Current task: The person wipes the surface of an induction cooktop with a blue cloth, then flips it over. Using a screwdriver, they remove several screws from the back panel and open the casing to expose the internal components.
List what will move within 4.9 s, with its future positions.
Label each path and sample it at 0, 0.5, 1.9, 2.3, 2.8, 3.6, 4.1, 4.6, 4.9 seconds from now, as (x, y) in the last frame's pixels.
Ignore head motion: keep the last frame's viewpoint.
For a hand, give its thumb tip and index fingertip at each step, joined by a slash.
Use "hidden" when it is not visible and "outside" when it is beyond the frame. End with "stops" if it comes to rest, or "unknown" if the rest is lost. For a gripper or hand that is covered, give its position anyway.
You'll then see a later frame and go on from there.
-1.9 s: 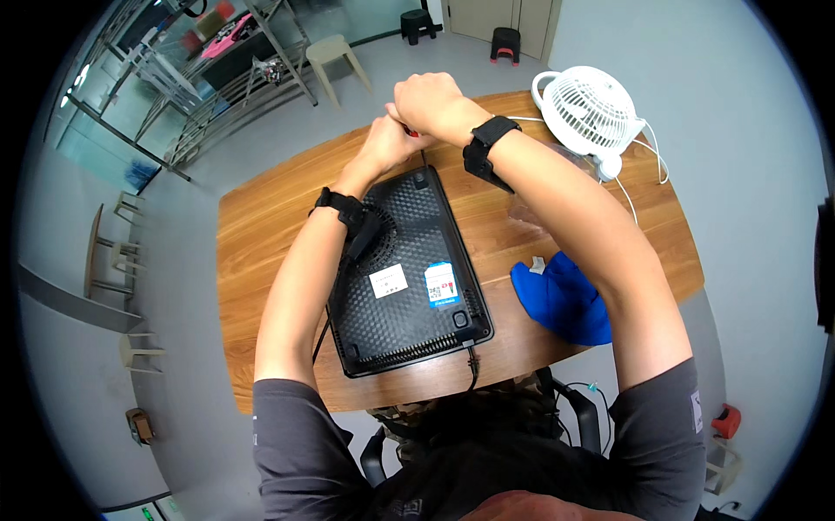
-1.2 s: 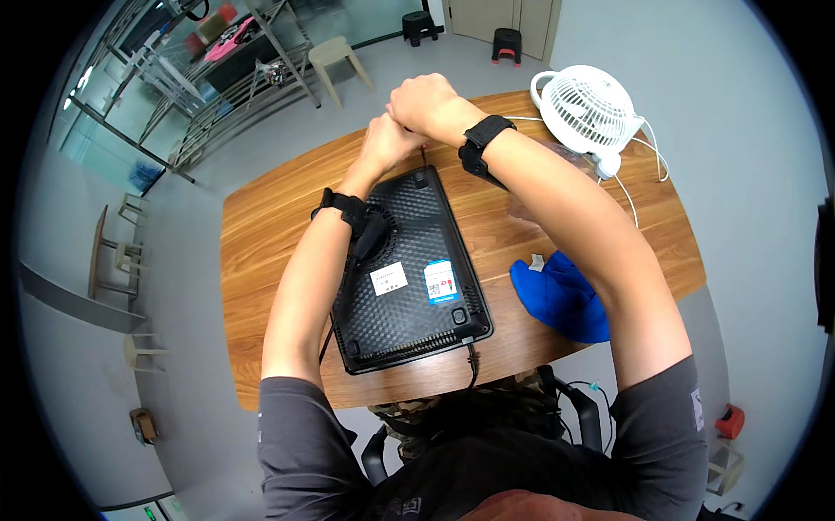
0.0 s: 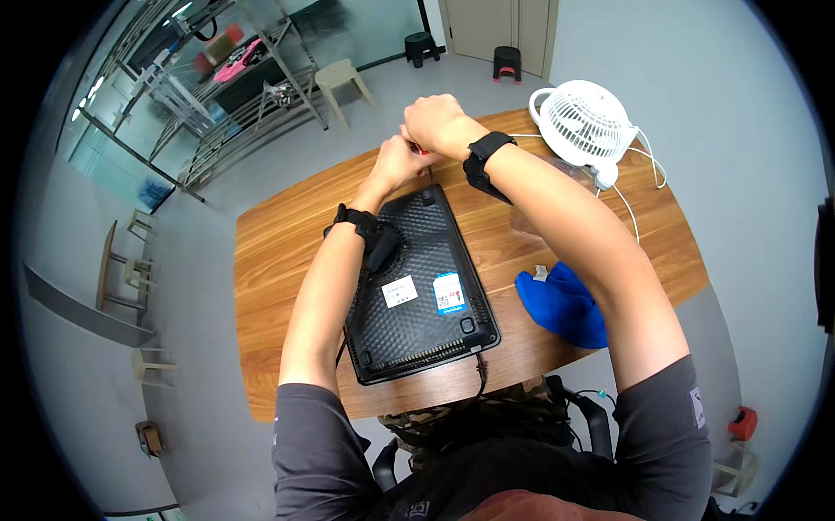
red and white flag-patterned screwdriver: (420, 151) (416, 158) (420, 151) (417, 154) (420, 151) (413, 148) (424, 144) (378, 155) (325, 198)
small silver screw: hidden hidden hidden hidden hidden hidden (433, 178) (393, 196) (328, 244)
left hand: (438, 159)/(425, 161) (433, 161)/(419, 163) (439, 158)/(419, 157) (437, 162)/(419, 158) (434, 162)/(416, 160) (435, 159)/(413, 152) (426, 177)/(416, 165) (394, 200)/(388, 194) (333, 243)/(329, 244)
right hand: (407, 136)/(414, 126) (401, 142)/(409, 135) (412, 141)/(416, 125) (401, 144)/(416, 128) (401, 145)/(412, 126) (396, 137)/(421, 132) (398, 124)/(426, 121) (350, 138)/(384, 133) (301, 176)/(342, 162)

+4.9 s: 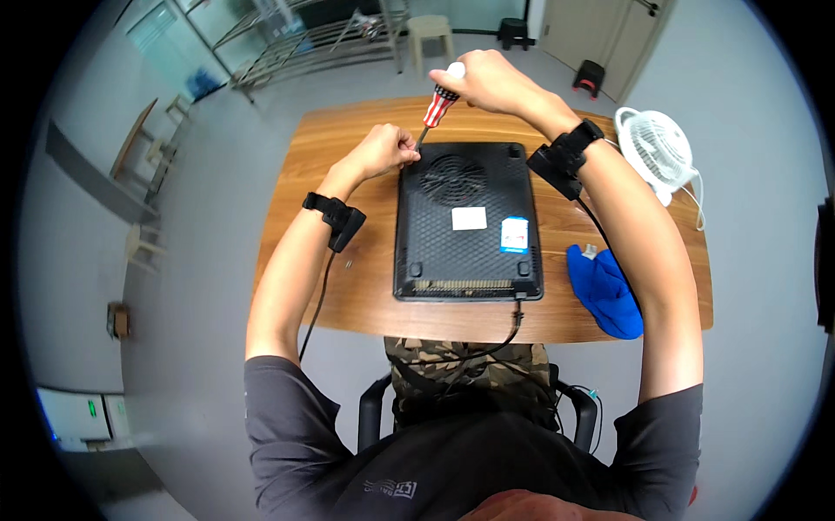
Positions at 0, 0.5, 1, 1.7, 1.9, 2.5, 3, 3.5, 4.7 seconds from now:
red and white flag-patterned screwdriver: (438, 107) (392, 116) (409, 118) (411, 111) stops
small silver screw: (416, 151) (380, 209) (350, 262) stops
left hand: (414, 156)/(408, 156) (347, 244)/(348, 239) (349, 257)/(343, 255) (375, 152)/(379, 142) (395, 133)/(399, 124) (397, 134)/(401, 126) (401, 136)/(405, 126) (410, 127)/(412, 116) (418, 126)/(412, 115)
right hand: (429, 77)/(464, 84) (374, 91)/(411, 88) (390, 96)/(422, 96) (392, 91)/(424, 88) (390, 93)/(422, 91) (386, 97)/(414, 93) (389, 96)/(419, 89) (397, 98)/(419, 89) (393, 97)/(436, 91)

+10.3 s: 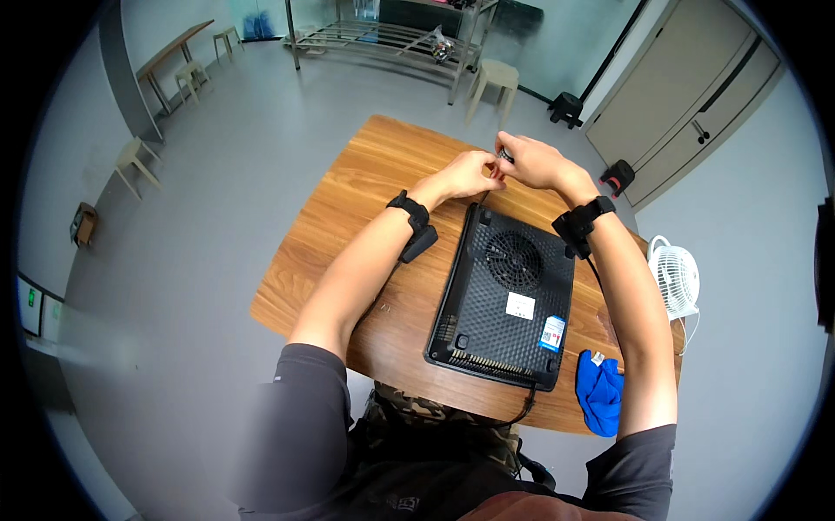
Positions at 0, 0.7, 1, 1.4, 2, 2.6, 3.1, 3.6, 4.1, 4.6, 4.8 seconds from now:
red and white flag-patterned screwdriver: (497, 169) (499, 172) (501, 173) (498, 171) (501, 168) (499, 174) (496, 170) (495, 173) (497, 172) (473, 181) (471, 195)
small silver screw: hidden hidden hidden hidden hidden hidden hidden hidden hidden (451, 213) (433, 229)
left hand: (502, 189)/(495, 177) (508, 191)/(498, 174) (498, 185)/(495, 174) (499, 186)/(492, 177) (503, 184)/(491, 174) (500, 189)/(492, 177) (498, 190)/(489, 178) (495, 190)/(487, 178) (486, 190)/(490, 172) (447, 214)/(444, 207) (421, 230)/(419, 230)
right hand: (495, 160)/(501, 150) (495, 163)/(517, 158) (502, 168)/(512, 149) (491, 155)/(511, 150) (493, 149)/(512, 151) (490, 157)/(509, 157) (490, 162)/(501, 150) (492, 165)/(504, 160) (500, 159)/(512, 155) (476, 166)/(491, 159) (477, 177)/(491, 169)

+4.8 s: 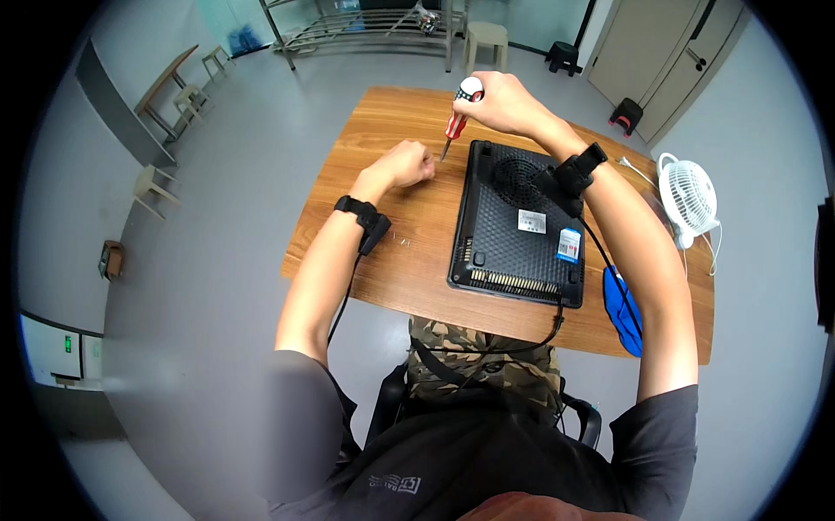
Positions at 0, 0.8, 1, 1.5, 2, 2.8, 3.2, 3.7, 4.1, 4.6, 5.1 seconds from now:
red and white flag-patterned screwdriver: (457, 122) (610, 188) (622, 207) (617, 227) (608, 245) (624, 254) stops
black induction cooktop body: (521, 223) (521, 223) (521, 223) (521, 223) (521, 223) (518, 223) (515, 222) (518, 223) (520, 220) (526, 215) (506, 187)
small silver screw: (434, 165) (397, 226) stops
left hand: (426, 172)/(424, 172) (396, 221)/(395, 224) (396, 222)/(395, 223) (398, 224)/(393, 221) (450, 223)/(442, 216) (471, 258)/(460, 221) (480, 259)/(466, 216) (479, 259)/(473, 213) (474, 257)/(468, 215) (484, 246)/(472, 217) (547, 148)/(496, 136)
right hand: (457, 105)/(471, 98) (611, 198)/(621, 183) (621, 219)/(629, 200) (614, 246)/(618, 225) (600, 272)/(608, 251) (561, 291)/(578, 272) (558, 277)/(578, 279) (560, 279)/(581, 271) (558, 273)/(584, 263) (573, 256)/(591, 248) (553, 198)/(554, 194)

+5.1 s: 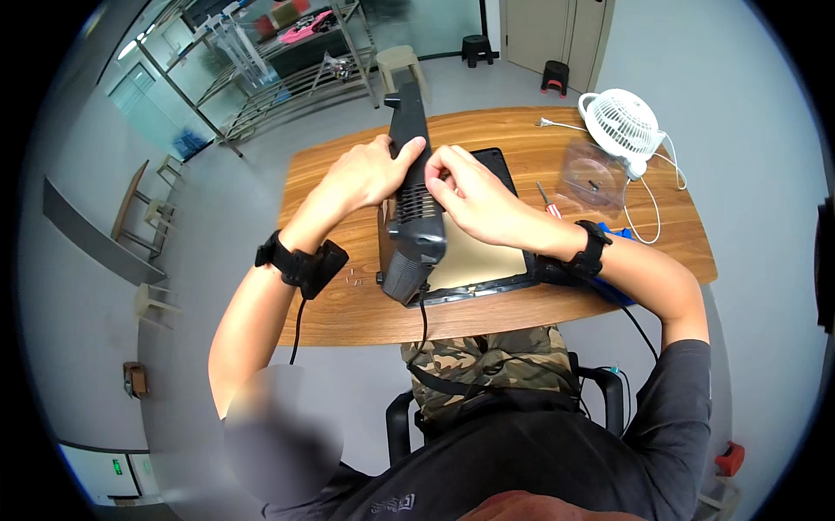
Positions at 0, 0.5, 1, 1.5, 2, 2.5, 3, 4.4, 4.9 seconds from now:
black induction cooktop body: (412, 195) (356, 196) (346, 192) (413, 198) (452, 222) (451, 223) (453, 218) (455, 228) (457, 234)
left hand: (420, 144)/(383, 155) (359, 155)/(330, 178) (291, 160)/(285, 168) (335, 189)/(346, 188) (389, 230)/(393, 233) (387, 228)/(382, 232) (393, 222)/(378, 225) (393, 229)/(377, 232) (395, 218)/(373, 233)
right hand: (430, 187)/(434, 182) (427, 194)/(436, 196) (409, 213)/(433, 228) (477, 198)/(486, 210) (516, 217)/(527, 220) (513, 217)/(523, 222) (511, 215)/(521, 216) (514, 224)/(526, 225) (540, 205)/(564, 213)

